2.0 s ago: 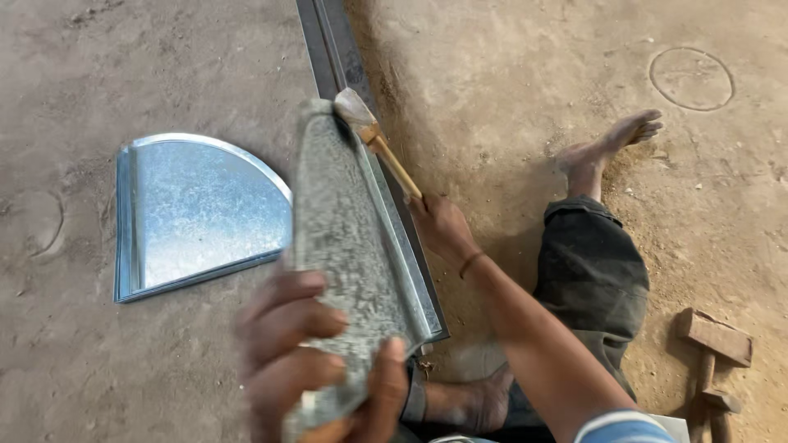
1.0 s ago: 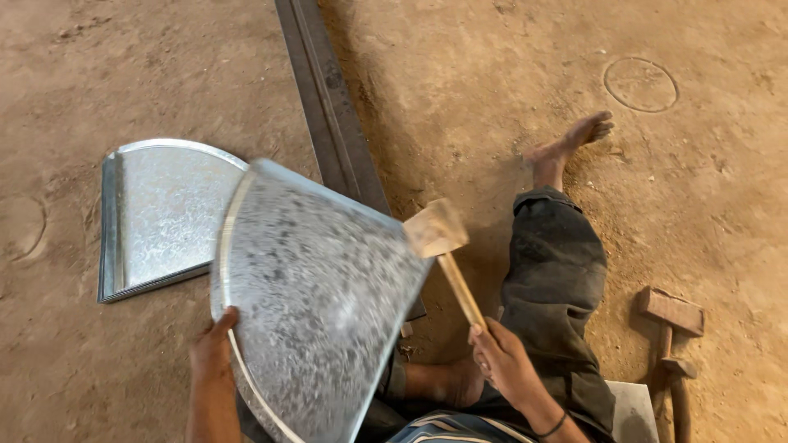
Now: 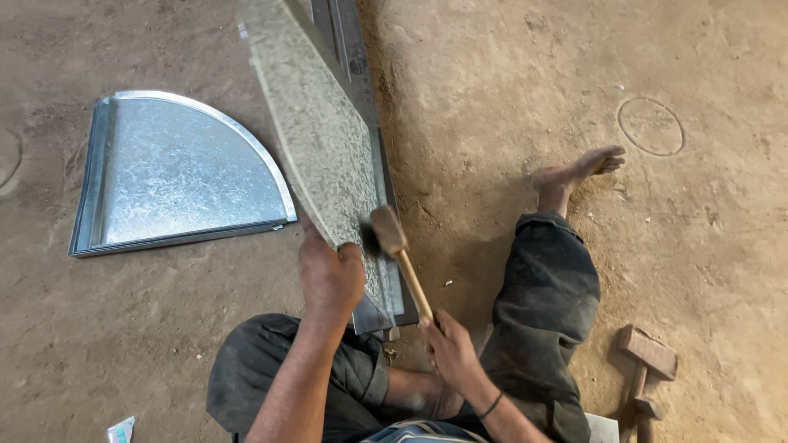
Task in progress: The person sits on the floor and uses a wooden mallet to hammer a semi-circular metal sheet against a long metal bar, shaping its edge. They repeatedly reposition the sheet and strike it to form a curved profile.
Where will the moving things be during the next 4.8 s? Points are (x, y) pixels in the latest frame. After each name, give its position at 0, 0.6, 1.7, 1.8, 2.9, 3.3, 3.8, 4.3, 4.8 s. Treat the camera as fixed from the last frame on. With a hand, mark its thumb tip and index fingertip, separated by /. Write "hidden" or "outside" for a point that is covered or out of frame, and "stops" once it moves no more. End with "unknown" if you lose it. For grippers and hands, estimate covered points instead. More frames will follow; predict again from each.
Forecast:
wooden mallet with light handle: (395, 244) (381, 75) (490, 148) (502, 222) (437, 316) (433, 271) (443, 252) (358, 191) (386, 111)
quarter-circle galvanized metal sheet: (323, 141) (309, 130) (347, 134) (345, 132) (338, 162) (333, 174) (310, 190) (266, 201) (296, 161)
left hand: (342, 246)/(327, 205) (343, 242)/(306, 201) (360, 223)/(325, 186) (362, 224)/(326, 180) (352, 244)/(313, 197) (349, 266)/(317, 220) (335, 295)/(292, 249) (299, 320)/(241, 288) (335, 270)/(292, 223)
right hand: (425, 315)/(427, 325) (397, 163)/(392, 183) (474, 268)/(459, 285) (470, 286)/(459, 298) (477, 398)/(472, 395) (457, 369)/(448, 383) (419, 328)/(415, 337) (370, 277)/(365, 299) (383, 195)/(380, 210)

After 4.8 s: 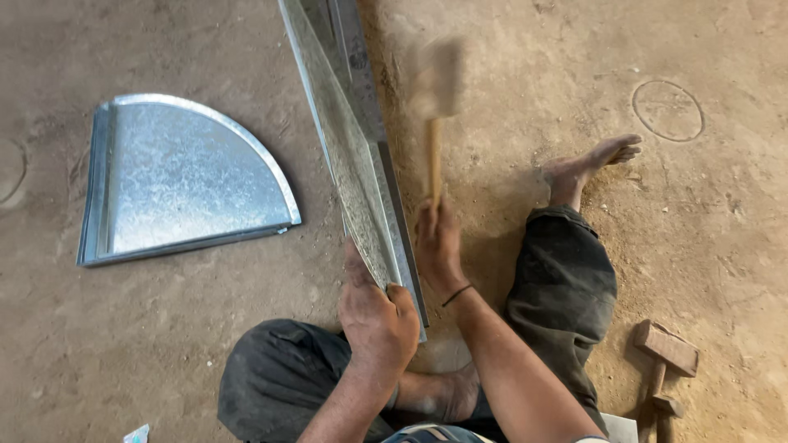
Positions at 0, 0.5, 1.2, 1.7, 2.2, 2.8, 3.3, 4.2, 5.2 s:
wooden mallet with light handle: (435, 105) (434, 127) (504, 310) (506, 362) (589, 350) (544, 262) (490, 244) (511, 251) (587, 297)
quarter-circle galvanized metal sheet: (350, 166) (353, 164) (400, 222) (462, 239) (380, 298) (355, 327) (354, 324) (336, 302) (329, 291)
left hand: (392, 284)/(348, 236) (393, 298)/(350, 248) (423, 338)/(383, 283) (462, 326)/(444, 281) (371, 404)/(294, 360) (292, 328)/(265, 325) (284, 329)/(261, 326) (277, 318)/(254, 322) (273, 315)/(240, 327)
right hand: (431, 197)/(426, 212) (441, 236)/(435, 250) (525, 422)/(521, 427) outside outside (530, 321)/(526, 328) (490, 299)/(503, 304) (492, 321)/(506, 322) (532, 377)/(546, 377)

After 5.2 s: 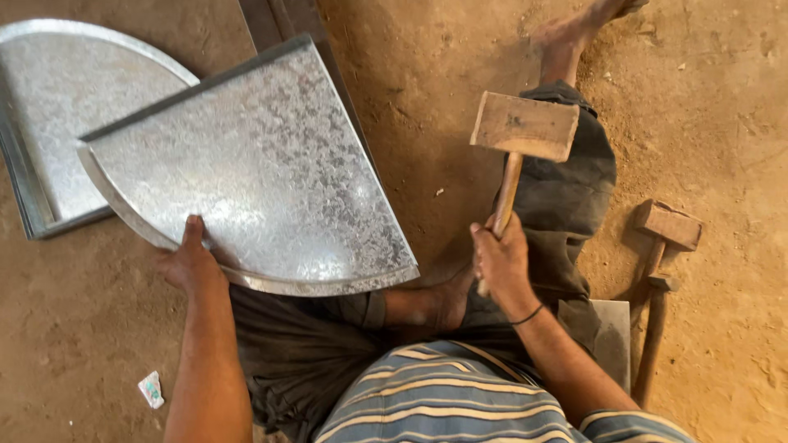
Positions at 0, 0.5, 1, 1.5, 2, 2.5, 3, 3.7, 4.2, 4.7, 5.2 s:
wooden mallet with light handle: (520, 143) (475, 197) (476, 227) (491, 214) (471, 193) (503, 181) (464, 182) (496, 132) (467, 112) (432, 91) (422, 76)
quarter-circle galvanized metal sheet: (255, 182) (257, 173) (256, 173) (277, 163) (251, 161) (255, 167) (263, 184) (273, 214) (286, 228) (297, 228) (306, 231)
left hand: (194, 211)/(168, 228) (187, 209)/(167, 220) (183, 207)/(163, 207) (229, 238)/(230, 227) (179, 225)/(168, 251) (179, 230)/(164, 257) (185, 248)/(163, 283) (193, 276)/(170, 308) (199, 288)/(173, 303) (202, 288)/(173, 309) (207, 286)/(185, 297)
right hand: (467, 233)/(482, 231) (472, 276)/(484, 274) (480, 309)/(492, 309) (481, 298)/(493, 302) (478, 261)/(483, 266) (481, 275)/(496, 272) (462, 257)/(477, 257) (457, 218)/(472, 218) (441, 200)/(455, 202) (430, 165)/(441, 164) (431, 153)/(438, 152)

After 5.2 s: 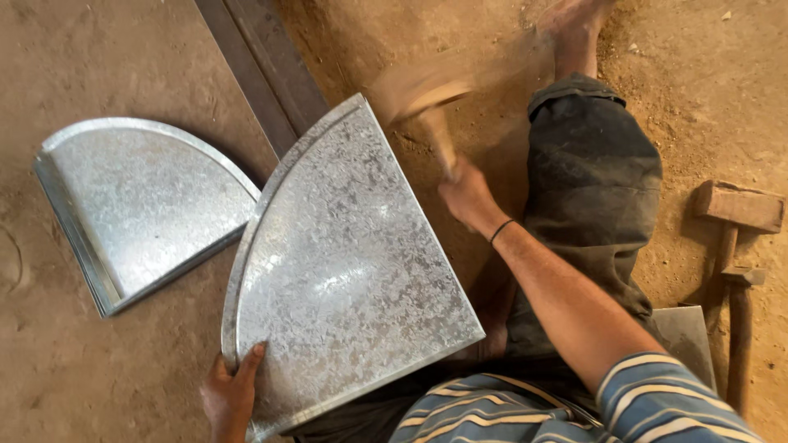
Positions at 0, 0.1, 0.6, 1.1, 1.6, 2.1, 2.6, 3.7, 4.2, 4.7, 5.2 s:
wooden mallet with light handle: (427, 103) (432, 103) (410, 105) (437, 165) (556, 138) (507, 225) (501, 244) (455, 240) (456, 243) (455, 230) (381, 197)
quarter-circle galvanized metal sheet: (342, 273) (337, 272) (341, 271) (325, 260) (308, 250) (298, 251) (303, 255) (284, 248) (308, 248) (189, 367) outside
left hand: (262, 344)/(245, 354) (262, 343)/(244, 350) (264, 342)/(249, 353) (256, 339)/(255, 356) (251, 339)/(244, 359) (251, 343)/(242, 348) (251, 345)/(247, 354) (286, 368)/(286, 382) (274, 374)/(293, 374) outside (201, 409)/outside
right hand: (450, 176)/(457, 174) (447, 178)/(455, 174) (441, 179)/(450, 171) (478, 231)/(493, 222) (529, 255)/(543, 245) (540, 310)/(558, 303) (533, 328)/(548, 321) (461, 308)/(467, 310) (458, 298)/(467, 302) (460, 283)/(469, 285) (402, 272)/(411, 273)

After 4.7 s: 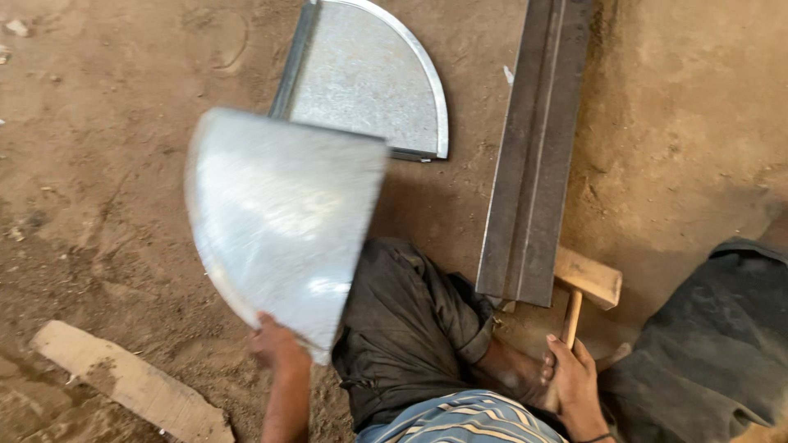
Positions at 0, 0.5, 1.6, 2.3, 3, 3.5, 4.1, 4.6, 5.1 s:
wooden mallet with light handle: (580, 289) (552, 215) (547, 212) (546, 218) (551, 212) (550, 206) (562, 216) (563, 226) (553, 256)
quarter-circle galvanized metal sheet: (286, 219) (255, 263) stops
quarter-circle galvanized metal sheet: (364, 81) (364, 81) (369, 75) (382, 67) (383, 57) (308, 10) (329, 81) (365, 83) (464, 121)
left hand: (265, 313)/(273, 319) (277, 254)/(235, 251) (424, 160)/(425, 163) (422, 136)/(430, 128) (407, 134)/(422, 128) (265, 47)/(272, 48) (309, 34)/(282, 43) outside (475, 264)/(456, 227)
right hand: (548, 334)/(552, 341) (519, 284)/(525, 292) (518, 280)/(520, 287) (519, 288)/(523, 293) (522, 279)/(524, 287) (519, 271)/(520, 280) (525, 277)/(525, 281) (530, 314)/(547, 327) (535, 341)/(551, 335)

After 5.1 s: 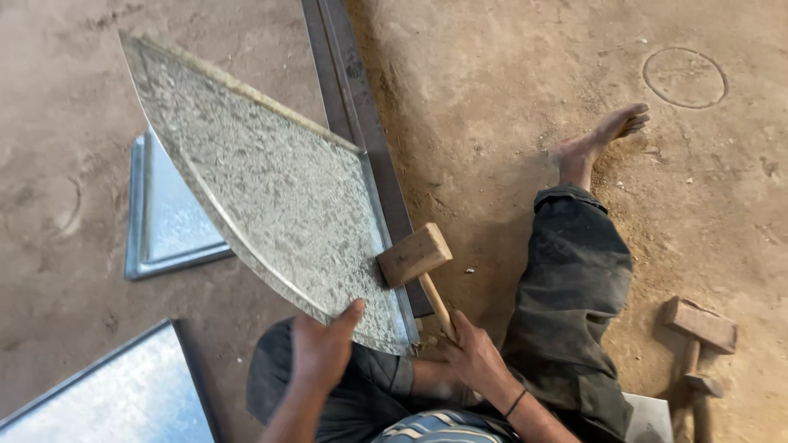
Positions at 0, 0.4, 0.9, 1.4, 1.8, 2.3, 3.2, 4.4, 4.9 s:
wooden mallet with light handle: (419, 266) (429, 235) (439, 205) (400, 126) (416, 143) (489, 114) (468, 242) (489, 273) (446, 242)
quarter-circle galvanized metal sheet: (277, 197) (300, 184) (310, 188) (318, 172) (317, 169) (330, 178) (321, 173) (332, 186) (336, 203)
left hand: (350, 301)/(327, 278) (352, 287)/(335, 259) (375, 300)/(345, 269) (386, 296)/(346, 262) (385, 295)/(345, 264) (383, 288)/(340, 261) (363, 265)/(315, 231) (368, 268)/(327, 235) (384, 306)/(342, 280)
right hand: (436, 341)/(447, 330) (443, 309)/(463, 303) (440, 272)/(443, 282) (426, 179)/(418, 199) (441, 213)/(437, 229) (482, 241)/(470, 254) (491, 298)/(479, 312) (501, 367)/(495, 386) (453, 304)/(452, 315)

